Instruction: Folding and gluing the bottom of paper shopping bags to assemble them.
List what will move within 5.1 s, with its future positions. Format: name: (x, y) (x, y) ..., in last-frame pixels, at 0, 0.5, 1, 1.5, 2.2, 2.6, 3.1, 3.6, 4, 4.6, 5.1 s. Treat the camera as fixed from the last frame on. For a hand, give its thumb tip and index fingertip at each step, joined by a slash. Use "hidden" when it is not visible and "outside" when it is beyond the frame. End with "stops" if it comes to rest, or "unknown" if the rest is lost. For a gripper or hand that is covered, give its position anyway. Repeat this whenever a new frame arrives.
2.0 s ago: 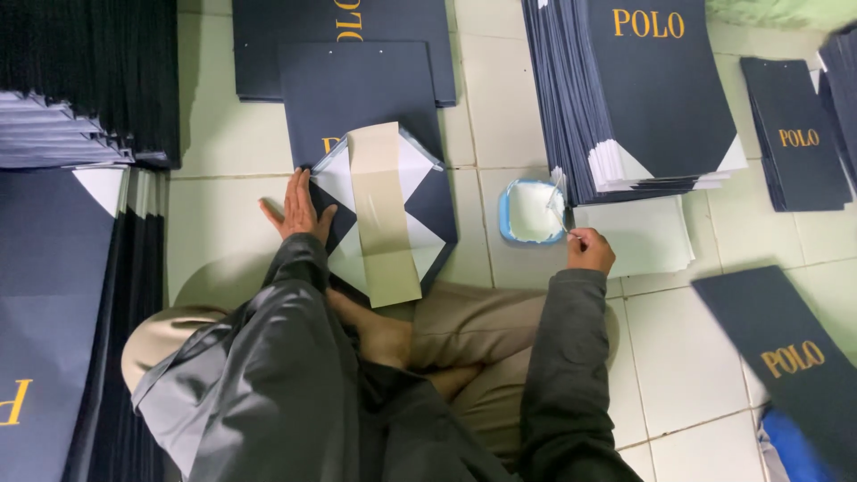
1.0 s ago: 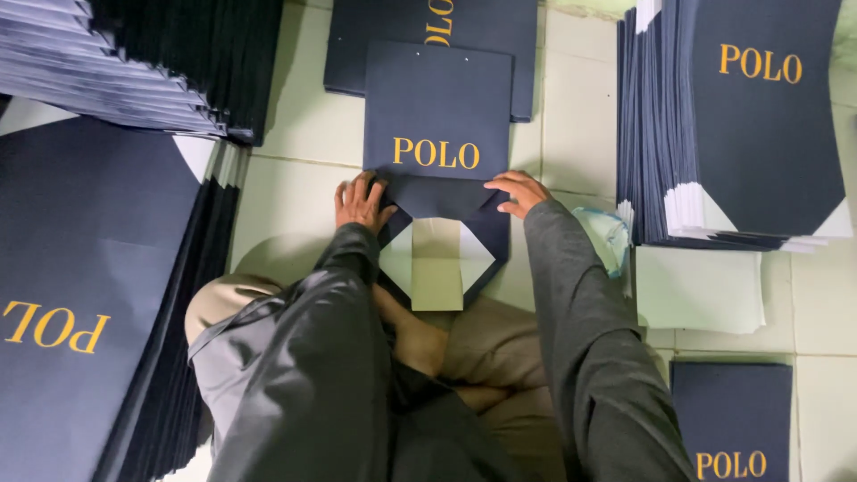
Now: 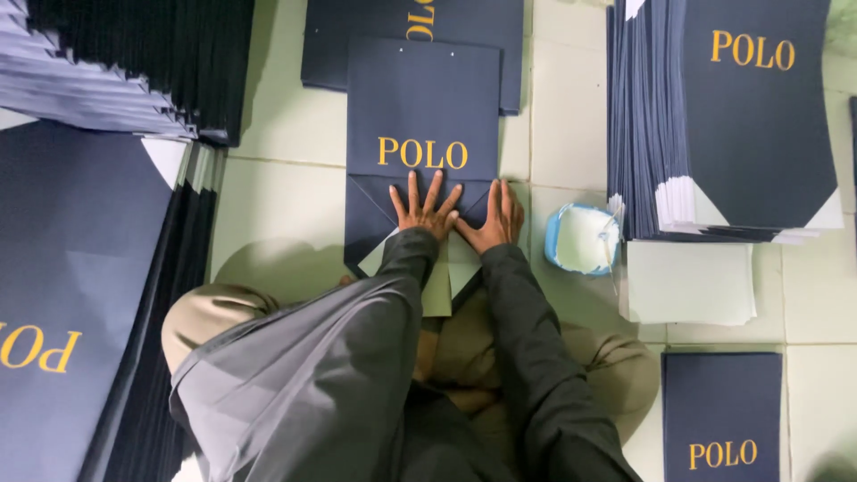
navy POLO paper bag: (422, 161) (422, 162) (423, 162) (423, 163) (426, 162) (426, 161) (424, 159) (427, 142) stops
left hand: (457, 214)/(461, 188) (461, 220)/(463, 191) (459, 222)/(463, 189) (458, 225)/(461, 190) (395, 210)/(379, 171) (392, 217)/(376, 185) (392, 238)/(393, 213) (381, 223)/(396, 202) (381, 218)/(396, 208) stops
right hand: (455, 220)/(493, 180) (468, 213)/(484, 191) (477, 212)/(480, 195) (495, 180)/(510, 157) (462, 215)/(472, 187) (453, 222)/(471, 189) (451, 220)/(469, 188) (453, 201)/(469, 171) (457, 224)/(439, 207) (433, 198)/(435, 172) (459, 214)/(463, 185)

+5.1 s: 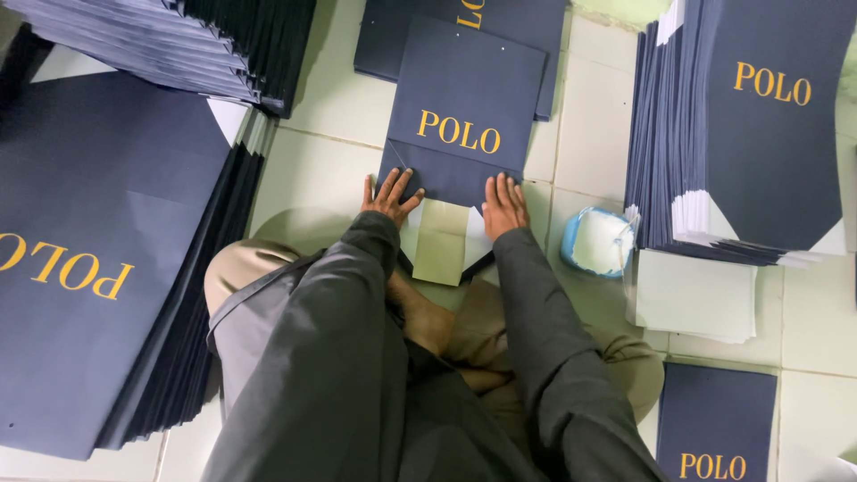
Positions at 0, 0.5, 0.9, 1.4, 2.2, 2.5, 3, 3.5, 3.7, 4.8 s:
thin glue brush: (625, 281) (625, 281) (625, 281) (625, 281) (618, 252) (620, 265) (619, 271) (627, 268) (622, 272) (522, 264)
left hand: (406, 204)/(420, 195) (403, 206)/(418, 195) (404, 206)/(418, 195) (401, 203)/(418, 195) (394, 224)/(384, 179) (398, 223)/(387, 185) (399, 225)/(397, 192) (406, 227)/(403, 189) (406, 226)/(401, 188) (410, 233)/(408, 188)
right hand: (482, 204)/(489, 176) (495, 194)/(493, 160) (519, 187)/(540, 149) (477, 222)/(474, 196) (609, 248)/(620, 235) (605, 272)/(613, 265) (616, 272)/(614, 265) (629, 277)/(628, 269) (623, 282)/(623, 275) (536, 268)/(529, 262)

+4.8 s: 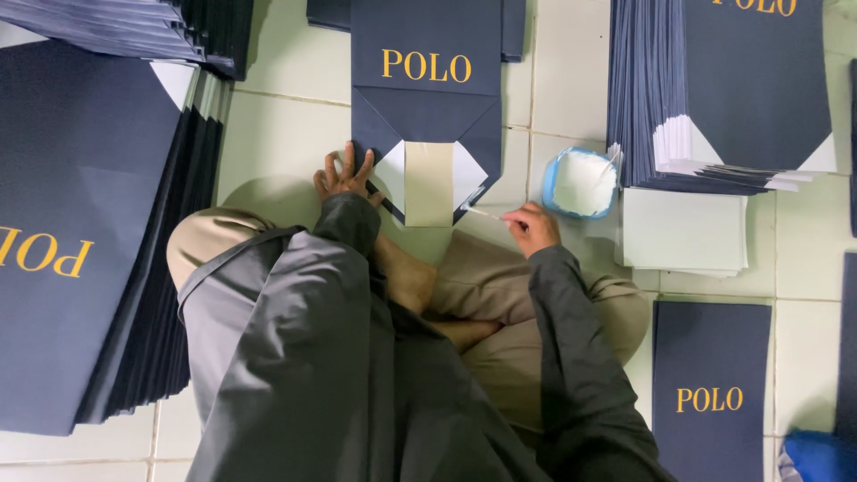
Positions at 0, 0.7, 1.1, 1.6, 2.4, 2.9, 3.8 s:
thin glue brush: (491, 217) (483, 221) (507, 199) (510, 192) (479, 225) (477, 224) (506, 200)
right hand: (511, 222)/(503, 217) (500, 229)/(495, 225) (519, 211)/(514, 205) (526, 204)/(521, 198) (500, 232)/(491, 227) (497, 230)/(488, 226) (522, 212)/(515, 207)

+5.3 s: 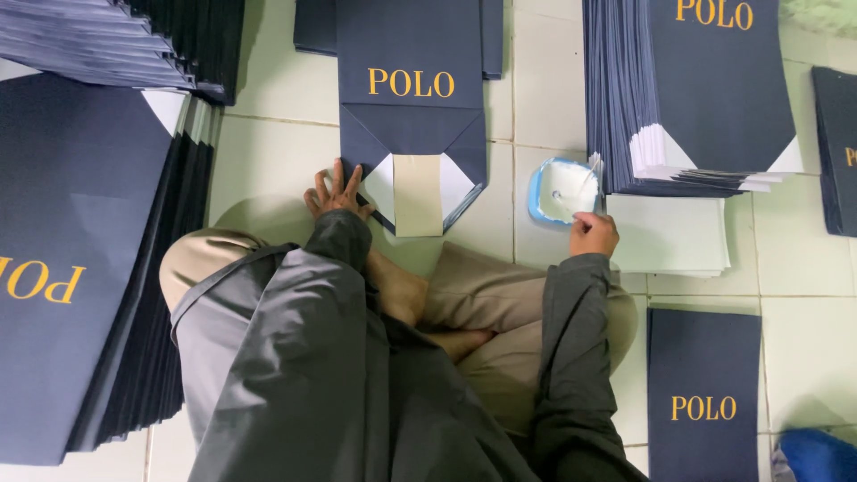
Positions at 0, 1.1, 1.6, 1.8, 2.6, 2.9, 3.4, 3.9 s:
thin glue brush: (570, 210) (449, 226) (452, 234) (421, 233) (447, 237) (433, 236) (494, 218) (567, 214)
right hand: (578, 221)/(577, 215) (469, 230)/(465, 224) (468, 240)/(461, 234) (437, 243)/(431, 238) (462, 245)/(457, 240) (447, 247)/(440, 241) (506, 229)/(499, 219) (578, 223)/(577, 217)

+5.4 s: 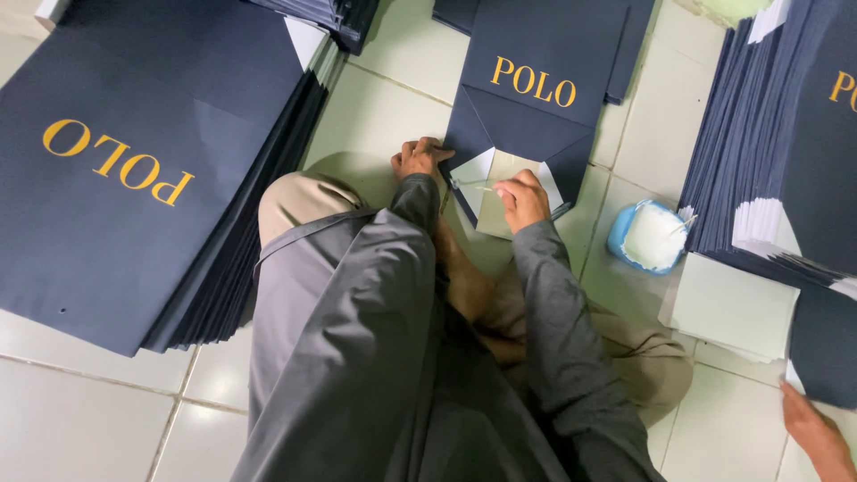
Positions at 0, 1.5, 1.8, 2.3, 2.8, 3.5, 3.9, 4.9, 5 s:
thin glue brush: (478, 187) (479, 191) (510, 232) (665, 269) hidden hidden hidden hidden hidden
left hand: (435, 165)/(454, 155) (433, 169)/(455, 156) (434, 168)/(454, 156) (430, 177)/(455, 155) (470, 165)/(464, 164) (467, 168)/(476, 131) (483, 166)/(493, 135) (450, 188)/(457, 160) (443, 189)/(448, 165)
right hand: (500, 189)/(494, 186) (498, 195)/(492, 192) (529, 235)/(520, 232) (672, 270)/(685, 262) (542, 231)/(569, 173) (507, 164)/(532, 133) (503, 160)/(528, 127) (496, 157)/(503, 125) (496, 158)/(503, 126)

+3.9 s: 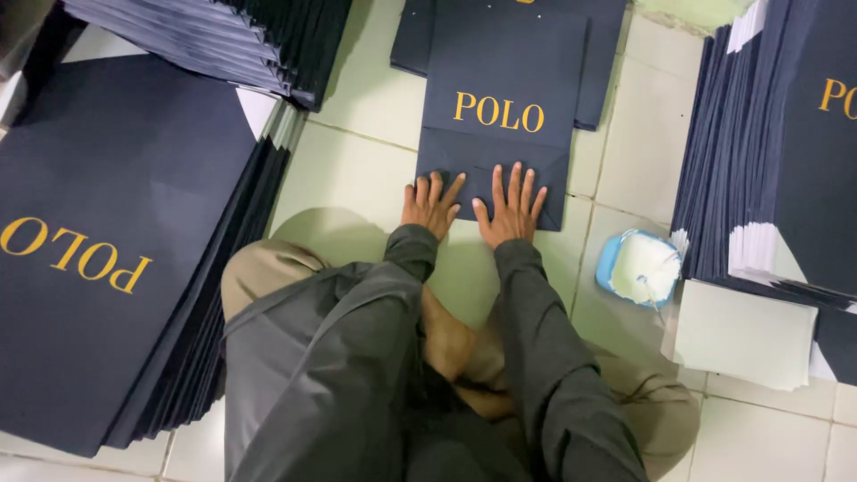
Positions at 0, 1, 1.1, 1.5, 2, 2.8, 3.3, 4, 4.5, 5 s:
navy POLO paper bag: (499, 115) (503, 121) (503, 121) (509, 129) (508, 128) (515, 127) (513, 141) (511, 137) stops
left hand: (458, 208)/(464, 177) (425, 234)/(428, 207) (418, 236)/(420, 212) (424, 234)/(410, 212) (452, 215)/(450, 184) (443, 217)/(448, 196) (462, 223)/(450, 192) (486, 222)/(502, 198) (498, 231)/(503, 202) (499, 232)/(504, 199)
right hand: (475, 203)/(496, 168) (467, 201)/(471, 168) (467, 202)/(471, 170) (461, 203)/(469, 173) (461, 203)/(466, 175) (466, 201)/(471, 174) (456, 208)/(462, 182) (494, 229)/(505, 200) (520, 282)/(523, 258) (511, 262)/(512, 239)

